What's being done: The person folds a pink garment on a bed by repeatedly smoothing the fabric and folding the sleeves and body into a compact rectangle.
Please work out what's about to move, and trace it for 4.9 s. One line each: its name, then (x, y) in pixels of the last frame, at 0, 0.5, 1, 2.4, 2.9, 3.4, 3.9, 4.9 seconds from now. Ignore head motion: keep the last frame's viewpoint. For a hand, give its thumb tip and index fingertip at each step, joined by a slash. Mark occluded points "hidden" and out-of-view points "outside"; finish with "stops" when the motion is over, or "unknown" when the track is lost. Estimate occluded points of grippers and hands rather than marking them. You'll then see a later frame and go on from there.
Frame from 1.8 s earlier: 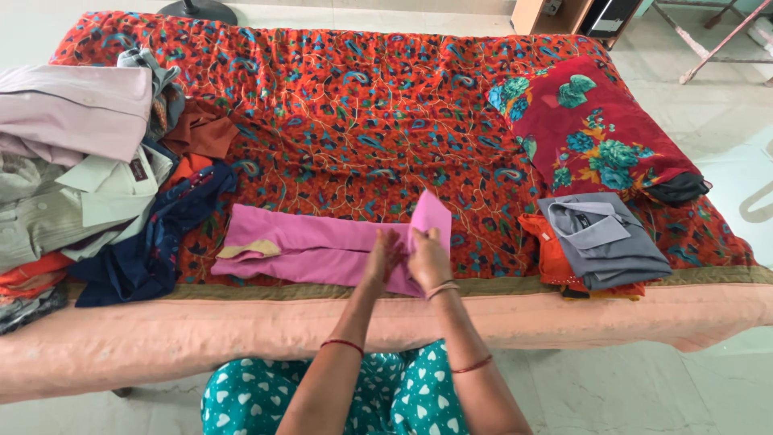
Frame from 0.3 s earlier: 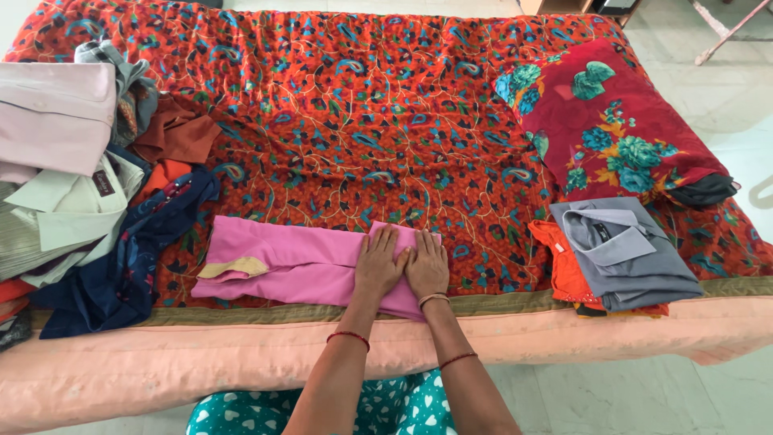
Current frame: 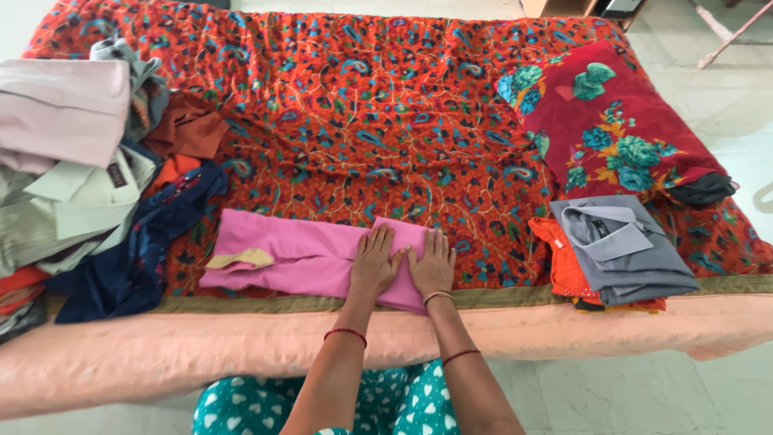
pink garment with gold trim: (326, 259) (334, 254) (380, 259) (379, 263) (385, 264) (385, 258) stops
left hand: (401, 251)/(389, 229) (369, 269)/(358, 247) (412, 297)/(405, 277) (274, 259)/(250, 234) (325, 261)/(311, 241) (319, 272)/(300, 252) (318, 279)/(299, 260) (319, 286)/(303, 266)
right hand: (410, 247)/(432, 229) (418, 275)/(431, 245) (479, 260)/(481, 231) (317, 306)/(313, 294) (323, 310)/(315, 297) (346, 276)/(350, 253) (399, 276)/(402, 258) (402, 288)/(404, 267)

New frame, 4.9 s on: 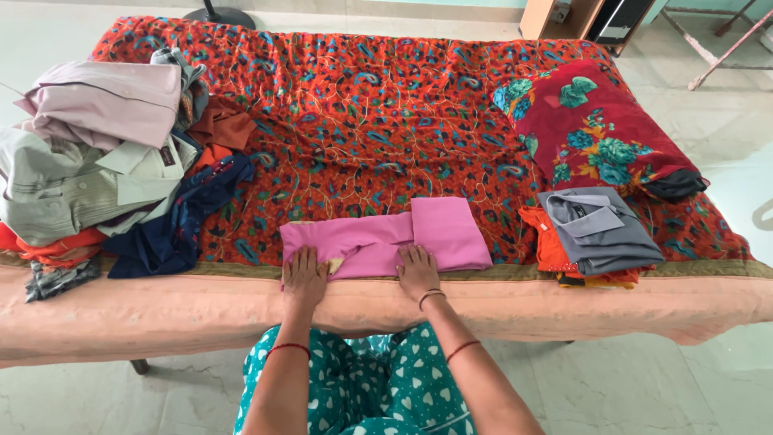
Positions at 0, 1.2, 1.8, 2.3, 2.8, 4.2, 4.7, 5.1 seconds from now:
pink garment with gold trim: (386, 240) (360, 237) (356, 238) (345, 246) (342, 244) (356, 243) (338, 243) (338, 246)
left hand: (325, 263)/(312, 245) (382, 236)/(387, 227) (351, 215)/(343, 201) (375, 234)/(363, 215) (371, 231)/(357, 215) (329, 230)/(340, 229) (315, 240)/(295, 229) (336, 221)/(349, 204)
right hand: (399, 268)/(401, 250) (415, 216)/(422, 206) (404, 222)/(401, 210) (379, 237)/(379, 216) (378, 233)/(387, 212) (351, 231)/(354, 199) (338, 249)/(332, 239) (352, 225)/(351, 215)

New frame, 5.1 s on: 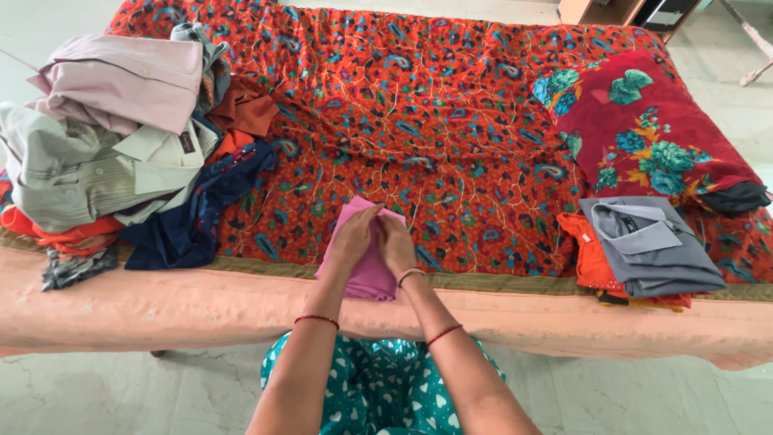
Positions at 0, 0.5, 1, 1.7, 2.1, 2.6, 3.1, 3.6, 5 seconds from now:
pink garment with gold trim: (365, 250) (366, 253) (370, 255) (368, 253) (373, 240) (390, 263) (387, 260) stops
left hand: (365, 224)/(379, 206) (368, 236)/(364, 216) (369, 241)/(348, 217) (387, 303)/(382, 260) (371, 273)/(373, 246) (353, 243)/(351, 248) (372, 262)/(349, 228) (358, 234)/(355, 215) (357, 267)/(336, 259)
right hand: (381, 227)/(380, 216) (372, 237)/(383, 224) (383, 245)/(402, 228) (420, 267)/(422, 245) (425, 265)/(432, 240) (447, 245)/(430, 242) (416, 272)/(422, 251) (419, 238)/(416, 226) (405, 262)/(417, 249)

